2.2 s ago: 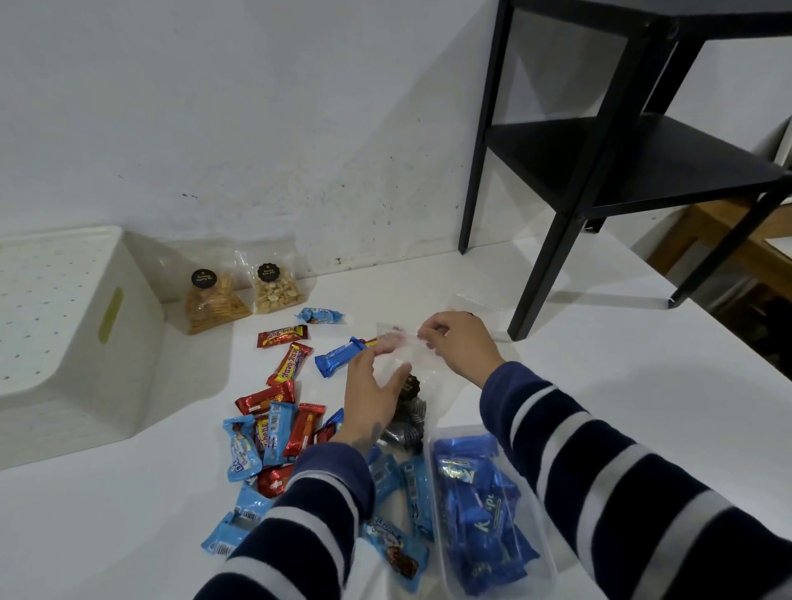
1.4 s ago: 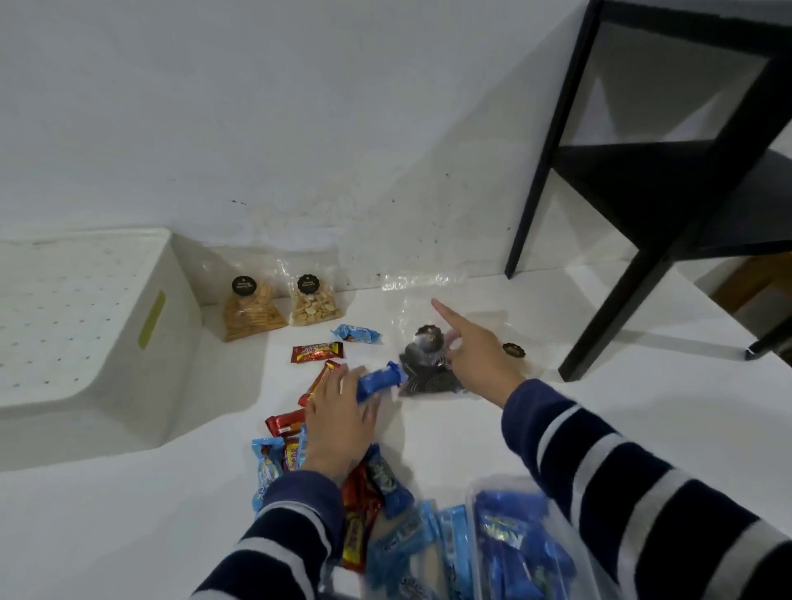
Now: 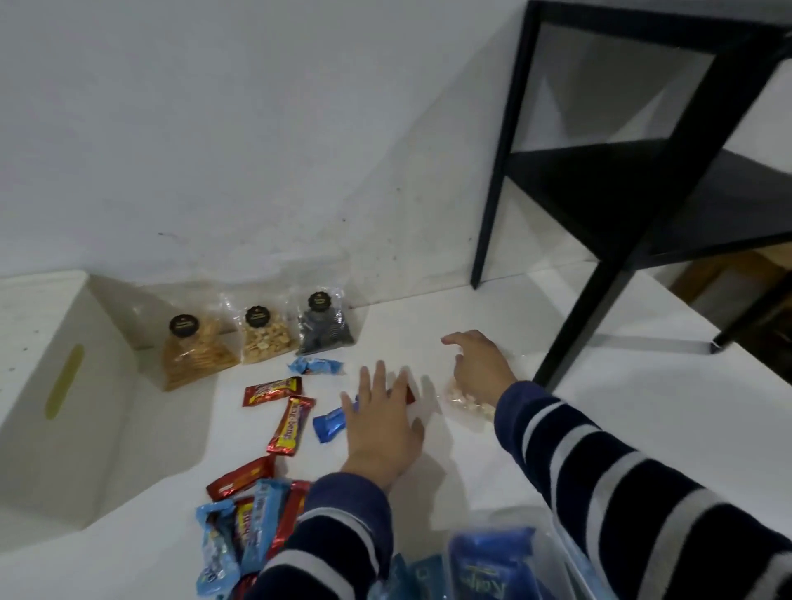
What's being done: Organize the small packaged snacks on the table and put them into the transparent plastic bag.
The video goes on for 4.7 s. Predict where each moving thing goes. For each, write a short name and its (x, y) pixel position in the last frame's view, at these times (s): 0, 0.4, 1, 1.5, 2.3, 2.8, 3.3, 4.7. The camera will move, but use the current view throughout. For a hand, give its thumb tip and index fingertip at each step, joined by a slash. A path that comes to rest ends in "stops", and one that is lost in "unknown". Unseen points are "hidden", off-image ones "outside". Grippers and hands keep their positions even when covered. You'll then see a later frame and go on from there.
clear bag of pastel candies: (467, 395) (490, 368) (463, 417) (457, 471) (443, 465) (440, 461) stops
left hand: (416, 413)/(402, 362) (512, 407)/(468, 357) (480, 464)/(418, 379) (462, 507)/(414, 405) (454, 506)/(408, 407) (456, 507)/(411, 409) (460, 512)/(412, 412) (454, 506)/(407, 413)
right hand: (466, 358)/(444, 338) (500, 351)/(482, 328) (480, 352)/(461, 351) (504, 409)/(486, 410) (476, 400)/(476, 409) (461, 397)/(459, 398) (446, 389)/(445, 391) (494, 407)/(470, 405)

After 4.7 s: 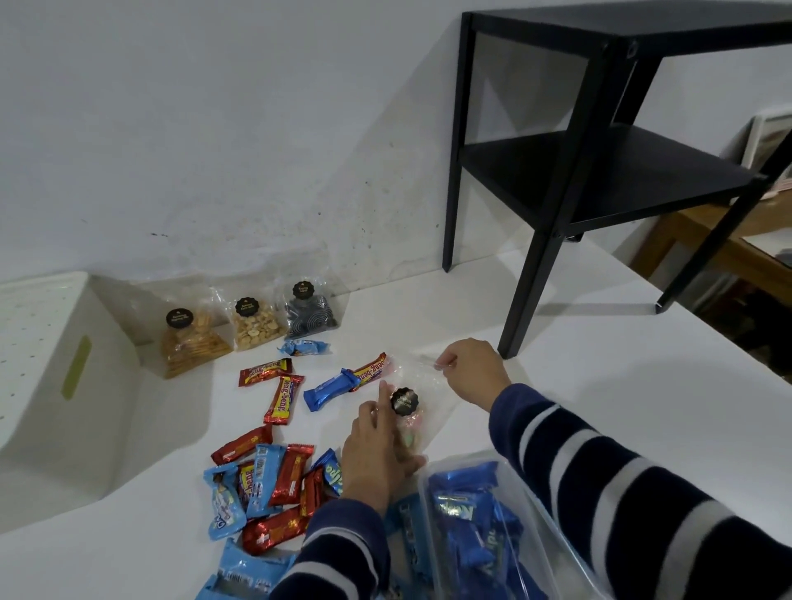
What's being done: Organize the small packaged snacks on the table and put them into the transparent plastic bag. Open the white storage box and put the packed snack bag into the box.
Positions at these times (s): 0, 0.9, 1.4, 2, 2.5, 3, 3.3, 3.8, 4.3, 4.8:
clear bag of pastel candies: (408, 408) (415, 413) (402, 407) (362, 296) (351, 297) stops
left hand: (428, 454)/(382, 378) (411, 362)/(417, 369) (393, 421)/(381, 372) (391, 432)/(342, 382) (389, 434)/(340, 380) (375, 425)/(332, 371) (332, 509)/(319, 461) outside outside outside
right hand: (457, 367)/(437, 367) (434, 353)/(429, 364) (427, 413)/(415, 354) (380, 292)/(371, 248) (368, 297)/(363, 254) (382, 391)/(371, 369) (369, 489)/(363, 440) outside outside outside

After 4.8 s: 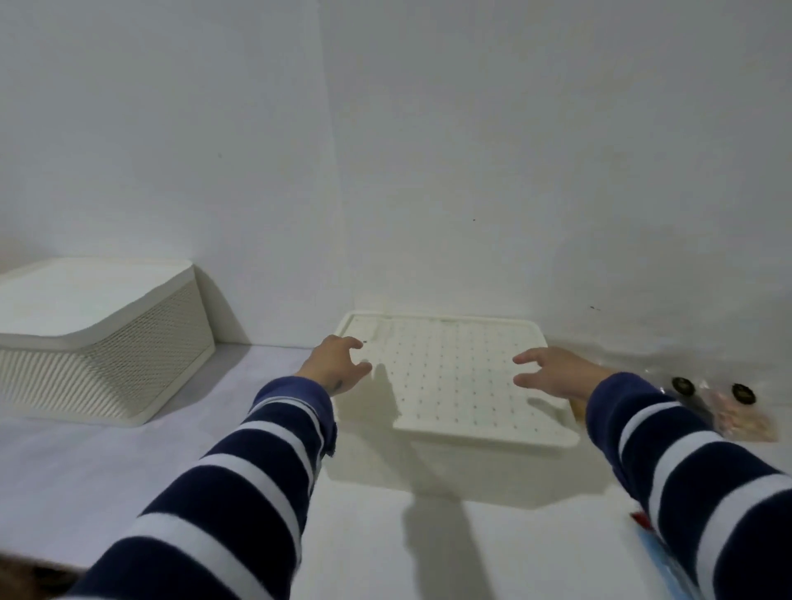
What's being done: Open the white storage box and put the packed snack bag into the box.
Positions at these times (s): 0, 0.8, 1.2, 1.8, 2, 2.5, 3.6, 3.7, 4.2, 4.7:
clear bag of orange crackers: (578, 396) (578, 396) (578, 396) (578, 396) (578, 396) (578, 396) (579, 395) (573, 395) (572, 392) (583, 325)
clear bag of pale nuts: (626, 398) (626, 398) (626, 398) (626, 398) (626, 398) (626, 398) (623, 401) (618, 401) (622, 399) (646, 326)
white perforated box lid: (448, 375) (443, 371) (411, 510) outside outside outside hidden hidden hidden hidden
left hand: (371, 363)/(359, 344) (363, 348)/(329, 331) (287, 488)/(258, 443) outside outside outside (594, 398)/(577, 372) (587, 391)/(567, 362) (579, 400)/(560, 356) (588, 332)/(567, 280)
right hand: (515, 378)/(516, 359) (508, 358)/(549, 331) (501, 527)/(564, 469) outside outside outside (646, 403)/(634, 375) (640, 397)/(632, 364) (653, 395)/(646, 360) (675, 323)/(678, 280)

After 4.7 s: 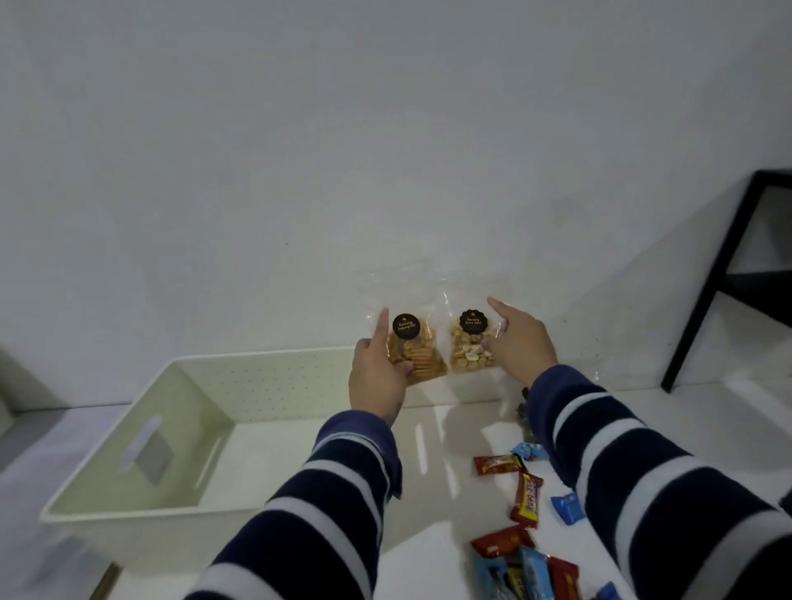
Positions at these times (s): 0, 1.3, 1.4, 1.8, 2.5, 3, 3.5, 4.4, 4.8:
clear bag of dark snacks: (525, 412) (525, 412) (525, 412) (525, 412) (541, 414) (531, 416) (488, 367) (294, 435) (308, 413)
clear bag of pastel candies: (581, 405) (581, 405) (581, 405) (581, 405) (588, 409) (574, 415) (547, 367) (332, 409) (341, 411)
clear bag of orange crackers: (413, 348) (234, 437) (229, 436) (217, 434) stops
clear bag of pale nuts: (471, 341) (274, 437) (266, 437) (266, 434) stops
left hand: (405, 359)/(381, 305) (203, 427)/(214, 401) (203, 421)/(209, 393) (294, 404)/(308, 386) (545, 421)/(542, 404) (529, 418)/(511, 381) (479, 371)/(464, 326) (273, 439)/(276, 394) (280, 422)/(292, 381)
right hand: (488, 339)/(489, 294) (274, 428)/(284, 396) (272, 422)/(281, 394) (349, 389)/(351, 372) (610, 422)/(599, 415) (606, 408)/(588, 379) (587, 358)/(561, 321) (341, 399)/(335, 403) (346, 408)/(354, 380)

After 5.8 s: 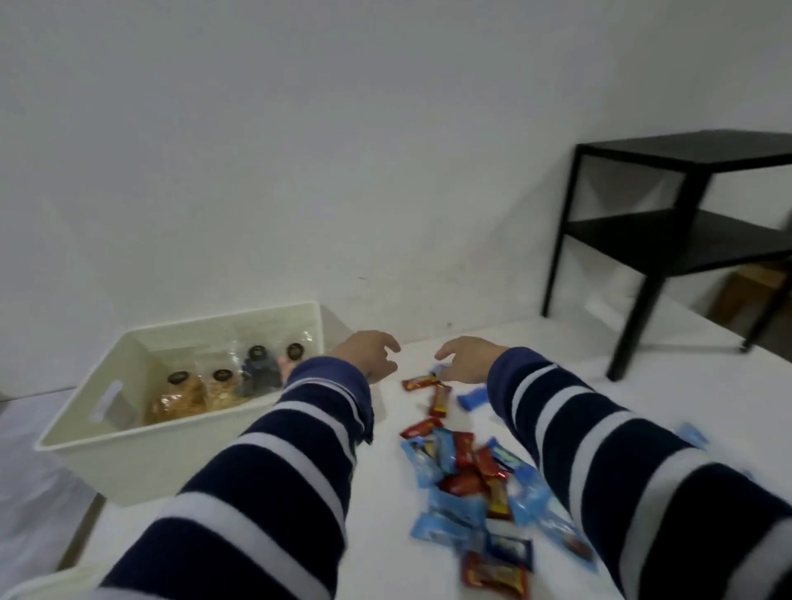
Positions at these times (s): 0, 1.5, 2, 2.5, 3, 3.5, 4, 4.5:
clear tub of dark blue snacks: hidden (648, 483) (665, 517) (619, 468) (363, 377) (255, 393) hidden hidden
clear tub of light blue snacks: (693, 438) (727, 438) (683, 468) (628, 418) (357, 327) (245, 351) (259, 385) (291, 384)
left hand: (395, 360)/(397, 346) (618, 441)/(593, 441) (644, 466)/(588, 427) (597, 414)/(546, 380) (337, 325)/(300, 292) (231, 355)/(210, 328) (248, 407)/(248, 393) (275, 400)/(271, 385)
right hand: (436, 372)/(438, 355) (735, 448)/(724, 419) (690, 464)/(680, 438) (625, 408)/(623, 373) (364, 319)/(381, 280) (257, 349)/(280, 318) (273, 394)/(275, 375) (294, 362)/(303, 328)

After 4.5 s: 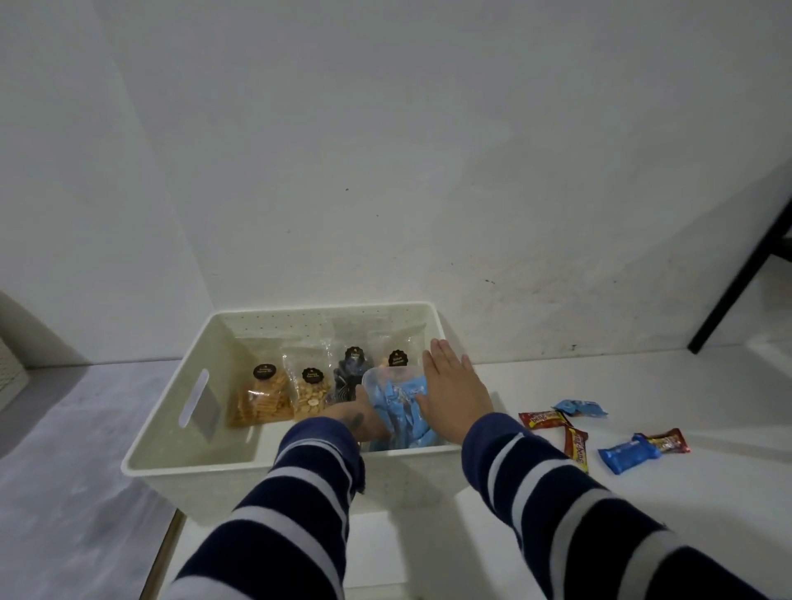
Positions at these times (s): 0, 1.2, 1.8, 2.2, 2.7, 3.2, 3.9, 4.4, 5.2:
handful of mixed wrapped snacks: outside outside outside (582, 589) outside (599, 594) (326, 354) (266, 424) (256, 437)
handful of mostly blue wrapped snacks: outside outside outside (656, 567) (680, 590) (742, 562) (432, 344) (313, 428) (332, 433)
red and yellow wrapped bar: outside outside outside (631, 579) (644, 598) outside stops
left hand: (380, 426)/(371, 402) outside/(691, 585) outside/(624, 582) outside/(594, 549) outside/(602, 598) outside/(617, 578) (358, 373)/(332, 340) (287, 393)/(265, 395) (467, 355)/(461, 340)
right hand: (414, 388)/(425, 343) outside/(742, 593) outside/(676, 572) outside/(632, 557) outside (775, 594)/(738, 539) (414, 359)/(411, 321) (273, 378)/(301, 385) (496, 362)/(494, 348)

